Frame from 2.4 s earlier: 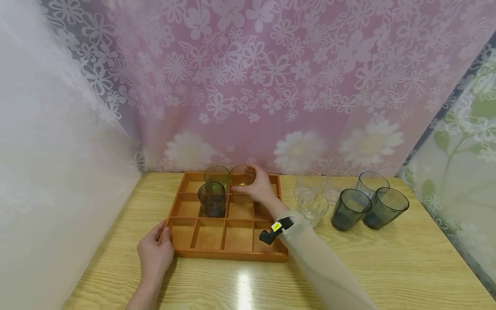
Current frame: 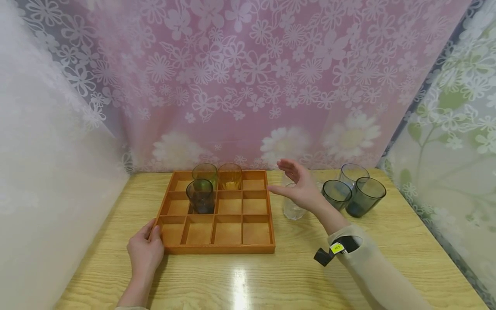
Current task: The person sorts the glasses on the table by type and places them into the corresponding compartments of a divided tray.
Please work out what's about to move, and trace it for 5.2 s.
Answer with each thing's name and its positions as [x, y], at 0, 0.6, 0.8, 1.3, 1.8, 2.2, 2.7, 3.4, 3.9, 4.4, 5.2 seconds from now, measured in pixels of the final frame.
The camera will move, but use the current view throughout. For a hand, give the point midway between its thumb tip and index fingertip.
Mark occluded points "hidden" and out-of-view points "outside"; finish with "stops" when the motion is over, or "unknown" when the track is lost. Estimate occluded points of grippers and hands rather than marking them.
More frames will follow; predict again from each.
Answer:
clear faceted glass: [295, 206] [295, 206] [295, 206] [295, 206] [296, 199] [296, 199] [292, 198] [267, 198] [238, 202] [215, 208] [197, 218]
right hand: [280, 174] [292, 181] [294, 182] [299, 185] [300, 192] [297, 195] [291, 194] [264, 193] [234, 201] [213, 208] [195, 217]

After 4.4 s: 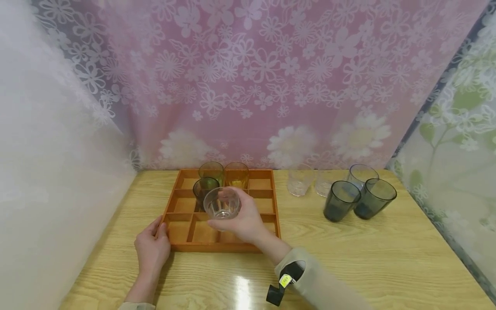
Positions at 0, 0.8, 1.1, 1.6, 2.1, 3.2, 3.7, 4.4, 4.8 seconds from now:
clear faceted glass: [222, 207] [204, 216] [202, 217] [202, 221] stops
right hand: [219, 207] [202, 215] [200, 217] [201, 222] [201, 224] [227, 213] [261, 196] [312, 184] [341, 184]

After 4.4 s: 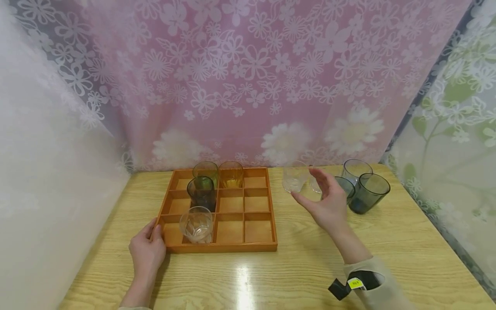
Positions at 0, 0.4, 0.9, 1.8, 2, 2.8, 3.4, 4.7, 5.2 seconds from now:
dark gray glass tumbler: [342, 188] [342, 188] [342, 188] [335, 196] [335, 197] [311, 190] [279, 185] [232, 185] [230, 190]
right hand: [306, 181] [335, 181] [344, 184] [335, 192] [333, 193] [309, 185] [277, 180] [230, 180] [228, 186]

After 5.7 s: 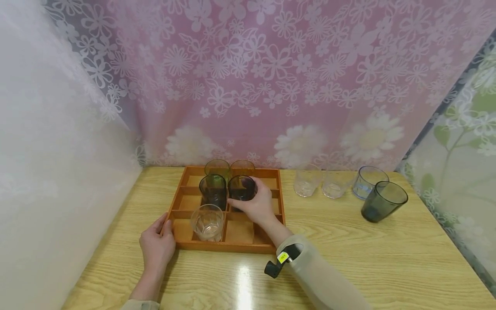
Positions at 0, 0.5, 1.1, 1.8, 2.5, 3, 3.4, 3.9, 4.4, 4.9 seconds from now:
right hand: [240, 189] [241, 190] [258, 193] [306, 191] [360, 180] [387, 176] [399, 178] [395, 185] [384, 192] [382, 193]

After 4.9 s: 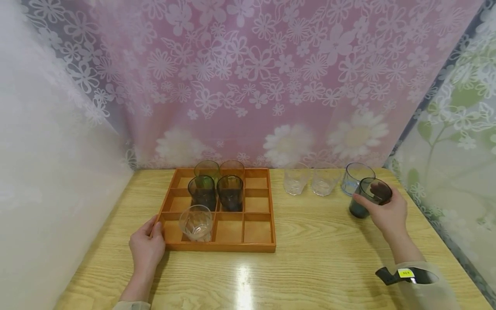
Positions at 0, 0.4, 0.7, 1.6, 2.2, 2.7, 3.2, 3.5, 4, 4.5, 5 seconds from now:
dark gray glass tumbler: [370, 197] [364, 193] [350, 191] [300, 185] [274, 183] [263, 185] [259, 190] stops
right hand: [368, 189] [361, 186] [347, 184] [297, 180] [270, 178] [259, 180] [256, 184] [255, 187] [255, 187] [261, 187] [276, 185]

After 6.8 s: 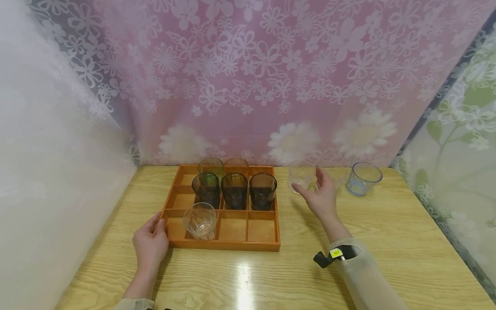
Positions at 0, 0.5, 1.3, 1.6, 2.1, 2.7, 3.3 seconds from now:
clear faceted glass: [301, 178] [296, 179] [293, 178] [294, 178] [301, 178] [309, 184] [300, 197]
right hand: [310, 174] [305, 173] [297, 170] [296, 170] [301, 171] [307, 175] [297, 190]

